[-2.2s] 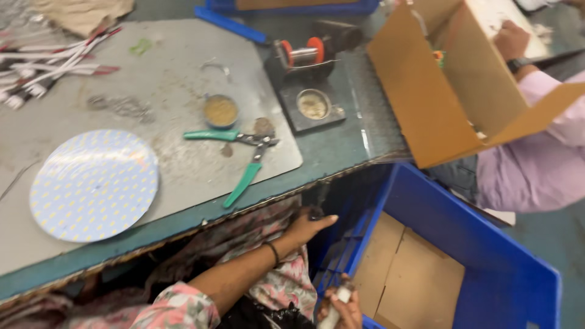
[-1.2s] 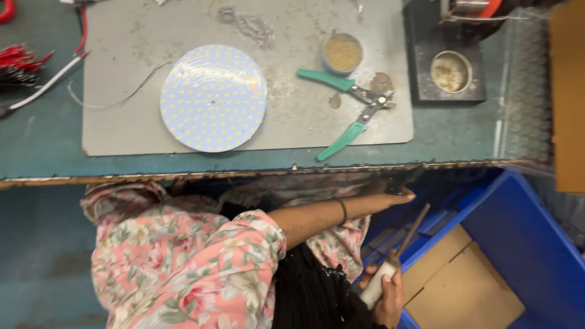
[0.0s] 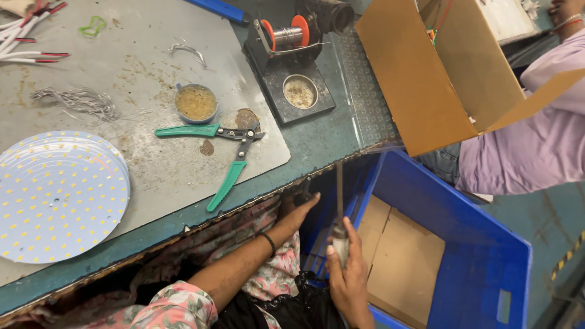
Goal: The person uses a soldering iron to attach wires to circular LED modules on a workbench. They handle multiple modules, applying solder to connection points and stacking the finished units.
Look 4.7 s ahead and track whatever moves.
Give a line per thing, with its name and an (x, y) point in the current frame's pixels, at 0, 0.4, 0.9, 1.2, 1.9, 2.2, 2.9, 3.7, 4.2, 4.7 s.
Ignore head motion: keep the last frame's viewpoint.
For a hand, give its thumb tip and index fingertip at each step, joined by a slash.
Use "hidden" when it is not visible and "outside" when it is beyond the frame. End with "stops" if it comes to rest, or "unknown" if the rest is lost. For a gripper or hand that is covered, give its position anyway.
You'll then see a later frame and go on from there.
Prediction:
metal file with white handle: (339, 222) (338, 223) (318, 209) (314, 205) (314, 191) (316, 198) (317, 198) (317, 197) (326, 203) (324, 191)
blue soldering iron: (303, 196) (300, 198) (300, 199) (298, 205) (297, 199) (298, 207) (296, 209) (294, 209) (293, 211) (294, 203)
left hand: (319, 195)/(309, 197) (317, 194)/(311, 189) (315, 197)/(310, 197) (315, 202)/(308, 195) (314, 200)/(306, 197) (315, 205)/(307, 205) (312, 205)/(305, 204) (308, 205)/(307, 211) (307, 211)/(302, 221) (309, 202)/(304, 214)
right hand: (331, 247)/(348, 219) (330, 244)/(345, 219) (318, 232)/(324, 203) (315, 224)/(320, 194) (317, 226)/(321, 195) (318, 227)/(324, 195) (319, 230)/(325, 198) (319, 224)/(323, 193) (323, 225)/(330, 190) (326, 228)/(330, 197)

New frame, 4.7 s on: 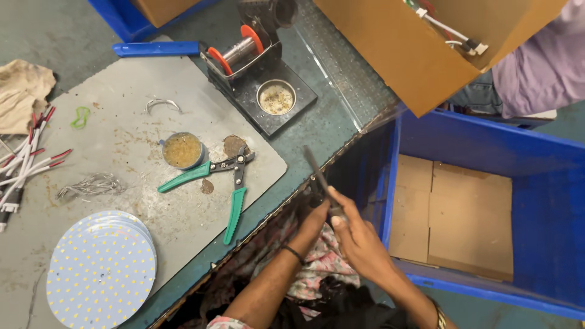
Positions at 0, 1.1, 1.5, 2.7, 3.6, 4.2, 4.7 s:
metal file with white handle: (326, 187) (314, 177) (315, 181) hidden hidden hidden hidden
blue soldering iron: (316, 198) (311, 198) (307, 200) (325, 255) (308, 239) (241, 245) (200, 227)
left hand: (331, 194)/(330, 206) (327, 204)/(331, 203) (325, 203)/(332, 205) (355, 261)/(342, 272) (333, 255)/(348, 231) (260, 271)/(291, 211) (183, 268)/(227, 185)
right hand: (337, 223)/(336, 190) (336, 216)/(327, 185) (335, 218)/(326, 184) (324, 185)/(331, 166) (324, 221)/(324, 208) (305, 266)/(296, 255) (255, 236)/(227, 208)

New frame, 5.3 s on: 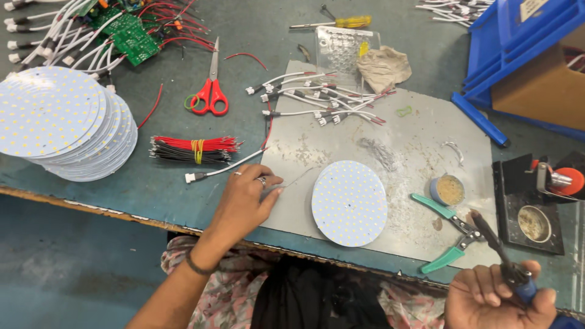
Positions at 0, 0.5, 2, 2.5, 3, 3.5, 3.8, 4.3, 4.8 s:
blue soldering iron: (514, 272) (497, 258) (491, 235) (471, 245) (441, 229) (446, 228) (437, 228) (433, 227) (435, 223)
thin solder wire strand: (291, 183) (293, 175) (364, 221) (368, 214) (352, 211) (342, 209) (341, 207) (331, 204) (332, 207)
left hand: (281, 192)/(282, 181) (283, 186)/(281, 182) (318, 206)/(319, 200) (327, 214)/(326, 212) (325, 217)/(322, 213) (322, 215)/(319, 213) (324, 213)/(320, 211) (320, 213)/(316, 210) (326, 215)/(321, 215)
right hand: (548, 292)/(523, 276) (538, 294)/(510, 267) (505, 253)/(502, 225) (473, 236)/(471, 234) (439, 221)/(437, 220) (443, 219)/(443, 217) (435, 219)/(434, 217) (425, 219)/(428, 215) (434, 216)/(433, 214)

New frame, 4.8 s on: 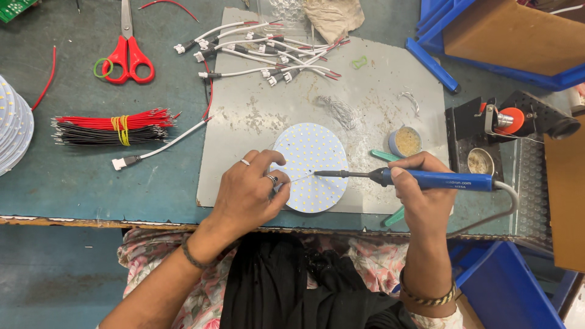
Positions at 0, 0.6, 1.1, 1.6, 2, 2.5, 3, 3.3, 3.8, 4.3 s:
blue soldering iron: (399, 177) (397, 176) (401, 180) (390, 178) (392, 177) (391, 181) (389, 180) (400, 181) (421, 185) (431, 184)
thin solder wire strand: (292, 181) (293, 181) (290, 180) (289, 179) (291, 179) (286, 196) (292, 211) (302, 227) (288, 229) (275, 220)
round white LED module: (310, 170) (310, 170) (310, 170) (310, 170) (310, 170) (310, 170) (310, 170) (308, 169) (305, 180) (299, 180)
left hand: (285, 183)/(280, 184) (287, 184)/(283, 184) (281, 185)/(277, 184) (283, 185)/(277, 184) (285, 182)/(280, 182) (277, 204)/(275, 200) (286, 218)/(282, 216) (295, 231)/(291, 227) (281, 231)/(276, 231) (270, 221)/(267, 220)
right hand: (397, 170)/(396, 168) (397, 167)/(395, 166) (401, 173)/(399, 171) (387, 170)/(385, 168) (391, 169)/(391, 168) (386, 174)/(386, 171) (383, 174)/(384, 170) (395, 173)/(395, 170) (421, 176)/(420, 173) (436, 177)/(432, 177)

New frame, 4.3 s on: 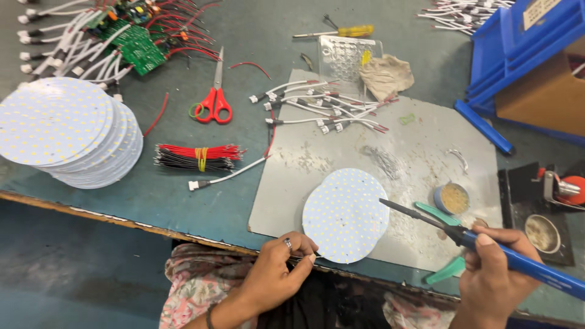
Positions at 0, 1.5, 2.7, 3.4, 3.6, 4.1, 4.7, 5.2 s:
blue soldering iron: (480, 244) (466, 243) (447, 230) (447, 234) (452, 233) (435, 231) (453, 234) (458, 236)
thin solder wire strand: (317, 257) (326, 229) (351, 213) (347, 214) (345, 215) (344, 216) hidden hidden
round white LED module: (342, 222) (275, 157) stops
left hand: (312, 257)/(310, 256) (318, 230)/(316, 230) (345, 217)/(342, 216) (340, 217)/(336, 216) (338, 218)/(334, 217) (339, 218)/(335, 217) (331, 250)/(329, 242) (318, 246)/(316, 241)
right hand: (485, 238)/(481, 236) (470, 239)/(465, 239) (444, 221)/(442, 220) (444, 225)/(443, 222) (450, 226)/(448, 223) (432, 224)/(431, 223) (453, 227)/(451, 226) (460, 229)/(460, 228)

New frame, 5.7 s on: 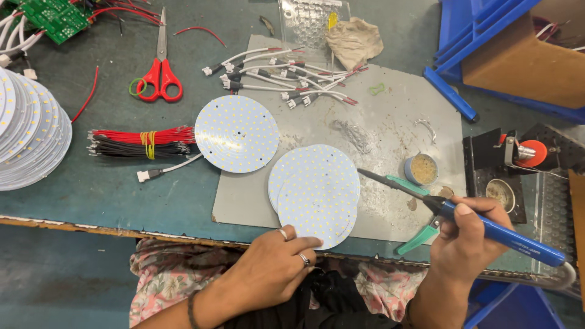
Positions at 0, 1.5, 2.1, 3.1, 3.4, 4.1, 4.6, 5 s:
blue soldering iron: (454, 212) (428, 206) (438, 206) (425, 204) (422, 202) (429, 212) (416, 213) (415, 211)
round white LED module: (315, 207) (199, 118) stops
round white LED module: (306, 186) (306, 186) (333, 188) stops
left hand: (309, 271)/(307, 265) (242, 171)/(236, 169) (309, 195)/(303, 194) (325, 195)/(321, 194) (326, 194)/(321, 192) (322, 201)/(317, 197) stops
right hand: (466, 209)/(460, 211) (436, 200)/(431, 200) (446, 201)/(443, 200) (425, 197)/(423, 196) (419, 194)/(416, 192) (428, 204)/(425, 201) (414, 205)/(411, 202) (411, 205)/(410, 202)

